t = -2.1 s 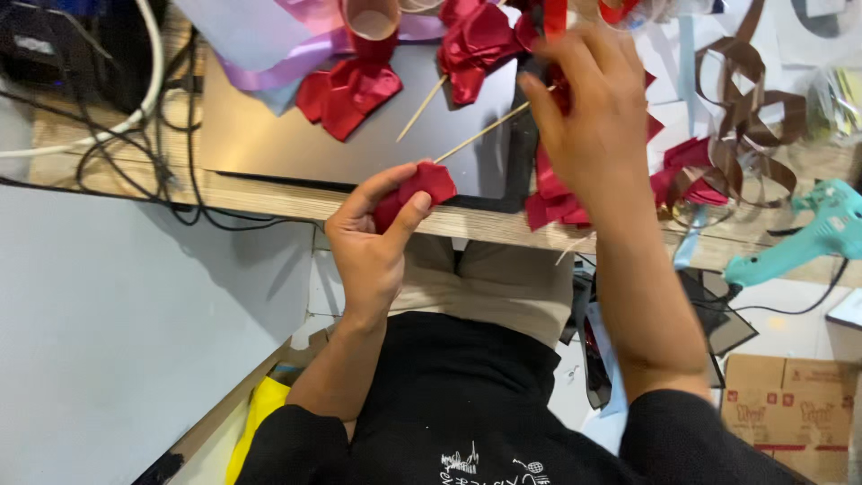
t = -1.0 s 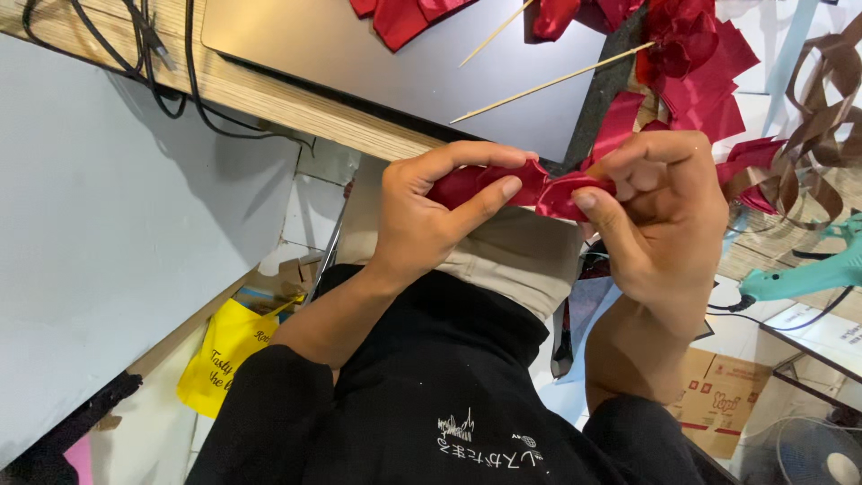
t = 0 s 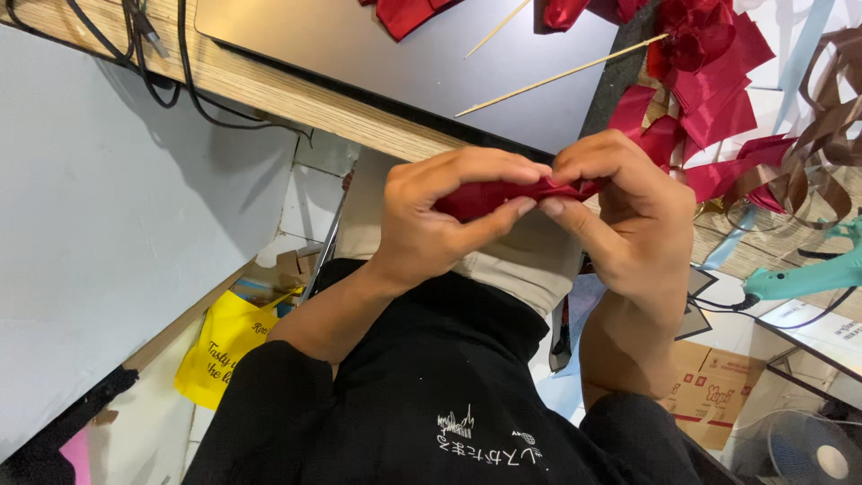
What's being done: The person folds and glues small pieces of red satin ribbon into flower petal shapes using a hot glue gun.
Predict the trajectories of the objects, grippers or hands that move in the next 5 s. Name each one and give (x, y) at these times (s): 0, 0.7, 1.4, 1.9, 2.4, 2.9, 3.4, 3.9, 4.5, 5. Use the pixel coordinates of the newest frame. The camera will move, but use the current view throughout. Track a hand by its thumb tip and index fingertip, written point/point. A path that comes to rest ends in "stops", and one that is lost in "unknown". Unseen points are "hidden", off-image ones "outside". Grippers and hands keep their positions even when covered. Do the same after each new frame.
teal hot glue gun: (822, 273) (822, 273) (822, 273) (822, 273) (822, 273) (822, 273) (822, 273) outside (666, 265) (664, 250)
red satin petal strip: (492, 197) (513, 201) (444, 20) (450, 44) stops
folded red satin petal: (566, 190) (573, 207) (483, 17) hidden hidden hidden (499, 45) stops
red satin petal strip: hidden hidden hidden hidden hidden (653, 31) (596, 215) (583, 206) (555, 166) (556, 168)
left hand: (535, 199)/(534, 173) (552, 225)/(549, 165) (443, 1)/outside (583, 14)/outside (555, 14)/outside (613, 60)/(646, 24) (613, 214)/(605, 160) (599, 203)/(596, 164) (562, 176)/(538, 137) (560, 179)/(570, 159)
right hand: (541, 195)/(555, 180) (546, 205)/(558, 204) (655, 157)/(654, 172) (706, 199)/(706, 209) (775, 266)/(767, 275) (687, 240)/(685, 243) (589, 243)/(619, 225) (828, 236)/(854, 249) (635, 278)/(672, 250) (636, 258)/(646, 242)

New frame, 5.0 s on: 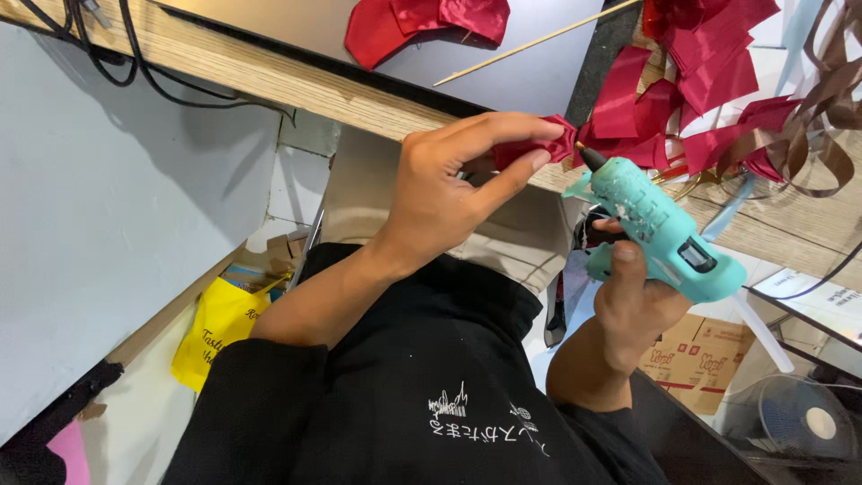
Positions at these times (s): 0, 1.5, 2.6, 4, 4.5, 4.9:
teal hot glue gun: (656, 226) outside outside stops
red satin petal strip: (541, 143) (559, 159) (502, 112) (519, 155) (526, 161) (534, 181)
folded red satin petal: hidden hidden outside (573, 158) (587, 162) (579, 179)
left hand: (545, 155)/(555, 133) (553, 162)/(558, 148) (502, 119)/(510, 102) (547, 173)/(548, 135) (548, 180)/(540, 114) (550, 196)/(541, 132)
right hand: (628, 236)/(638, 218) (861, 210)/outside outside (574, 149)/(583, 149) (547, 165)/(566, 152) (550, 179)/(561, 179)

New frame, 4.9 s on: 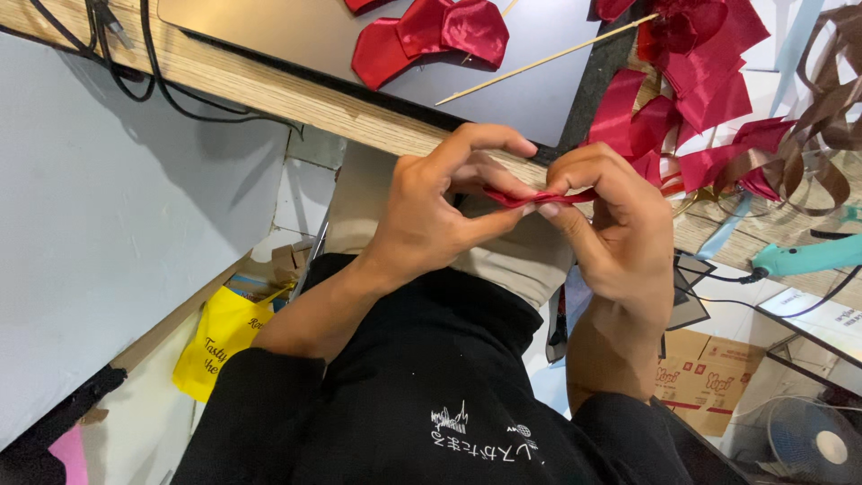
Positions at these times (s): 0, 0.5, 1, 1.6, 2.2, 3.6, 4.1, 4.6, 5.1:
teal hot glue gun: (822, 256) (822, 256) outside (693, 253) (661, 233) outside (857, 256) stops
red satin petal strip: (525, 198) (530, 179) (562, 168) (537, 167) (517, 175) (523, 171) (495, 165) (478, 145) (487, 143)
folded red satin petal: (568, 197) (572, 181) (582, 154) (563, 157) (550, 165) (545, 167) (522, 156) (502, 136) (513, 134)
left hand: (540, 214)/(530, 153) (536, 189)/(529, 171) (557, 190)/(541, 154) (538, 184)/(558, 169) (534, 189)/(547, 164) (531, 185)/(533, 159) (508, 179)/(512, 152) (485, 158)/(492, 132) (500, 157)/(500, 131)
right hand: (541, 196)/(552, 197) (820, 246)/(771, 266) (822, 222)/outside (645, 264)/(675, 231) (622, 240)/(629, 227) (843, 233)/(811, 237) (850, 252)/outside outside outside

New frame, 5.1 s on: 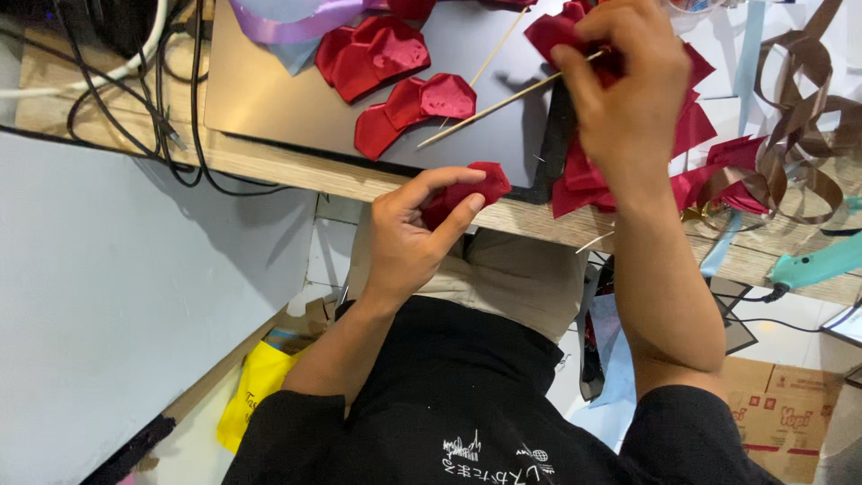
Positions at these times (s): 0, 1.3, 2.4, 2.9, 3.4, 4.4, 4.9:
teal hot glue gun: (824, 263) (824, 263) (824, 263) (824, 263) (817, 287) (614, 258) (769, 287)
red satin petal strip: (467, 190) (475, 225) (500, 241) (498, 207) (492, 211) (483, 214) (494, 215)
folded red satin petal: (555, 35) (535, 217) (546, 240) (525, 194) (520, 202) stops
left hand: (480, 201)/(478, 179) (506, 231)/(505, 208) (512, 245)/(508, 217) (487, 205)/(488, 192) (501, 221)/(506, 210) stops
right hand: (559, 50)/(578, 39) (543, 211)/(565, 192) (517, 240)/(526, 242) (853, 292)/(810, 297) (852, 256)/(836, 282) (605, 284)/(605, 267) (729, 316)/(704, 285)

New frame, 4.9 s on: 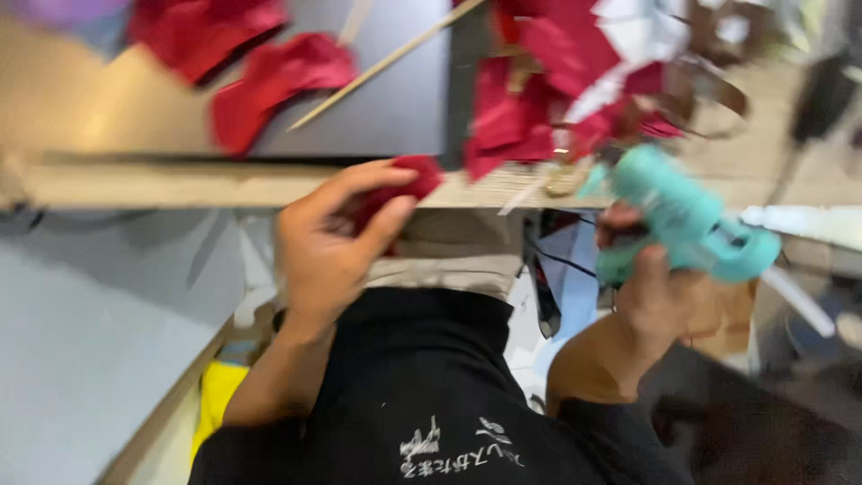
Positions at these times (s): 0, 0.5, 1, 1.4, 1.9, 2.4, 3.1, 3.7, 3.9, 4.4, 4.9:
teal hot glue gun: (684, 216) (786, 138) (765, 165) stops
red satin petal strip: (397, 191) (394, 193) (384, 177) (360, 173) (368, 162) (398, 174) (426, 189) (429, 193) (428, 194) (429, 202) (369, 131)
folded red satin petal: (419, 175) (429, 173) (402, 160) (371, 154) (375, 147) (401, 168) hidden hidden hidden hidden hidden
folded red satin petal: hidden outside outside outside outside (494, 138) (450, 167) (450, 175) (448, 176) (463, 198) (404, 116)
left hand: (405, 200)/(405, 178) (410, 192)/(414, 171) (383, 182)/(389, 159) (352, 175)/(359, 154) (360, 168)/(364, 148) (407, 185)/(390, 146) (418, 198)/(397, 150) (419, 202)/(401, 155) (417, 200)/(400, 156) (423, 218)/(413, 179) (353, 136)/(346, 118)
right hand: (652, 248)/(627, 220) (754, 125)/(768, 140) (743, 163)/(731, 177) outside outside (501, 137)/(506, 113) (445, 172)/(461, 132) (440, 184)/(459, 145) (438, 188)/(453, 148) (432, 212)/(443, 207) (474, 173)/(484, 133)

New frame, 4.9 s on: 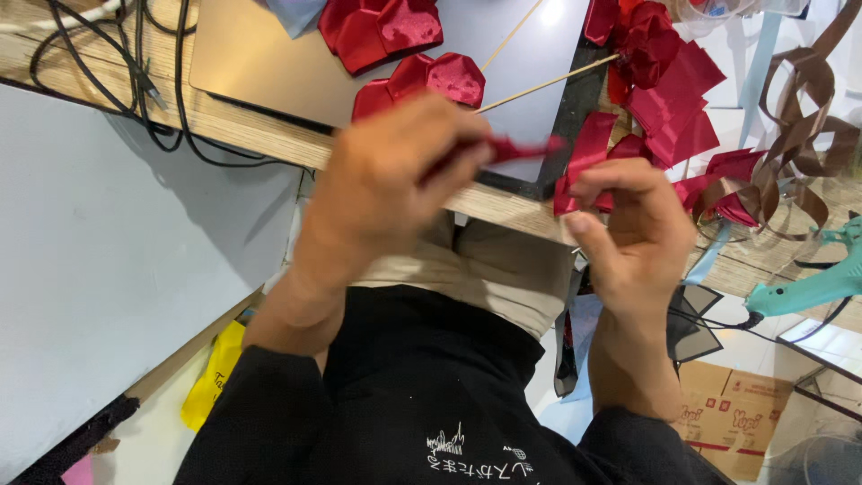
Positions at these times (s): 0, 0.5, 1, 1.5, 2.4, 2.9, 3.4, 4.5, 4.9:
teal hot glue gun: (822, 284) (822, 284) (822, 284) (822, 284) (822, 284) (822, 284) (822, 284) (822, 284) outside
red satin petal strip: (415, 81) (405, 70) (395, 58) (384, 46) (376, 49) stops
red satin petal strip: (478, 152) (440, 91) (437, 83) (423, 33) (396, 30) stops
folded red satin petal: (536, 147) (504, 104) (494, 107) (469, 40) (458, 43) stops
folded red satin petal: hidden hidden hidden hidden outside (582, 110) (555, 170) stops
flat red ribbon piece: hidden hidden hidden hidden (712, 190) (712, 190) (712, 190) (689, 222) (606, 213)
left hand: (488, 152)/(485, 137) (435, 108)/(408, 62) (395, 104)/(394, 59) (394, 64)/(353, 6) (551, 8)/outside (586, 130)/(607, 103) (624, 144)/(641, 143) (632, 252)/(640, 240) (579, 222)/(581, 212)
right hand: (571, 210)/(587, 179) (593, 193)/(597, 188) (563, 182)/(566, 183) (562, 172)/(569, 168) (666, 201)/(667, 198) (750, 248)/(753, 246) (768, 280)/(761, 272) (787, 277)/(765, 294) (826, 261)/(829, 265)

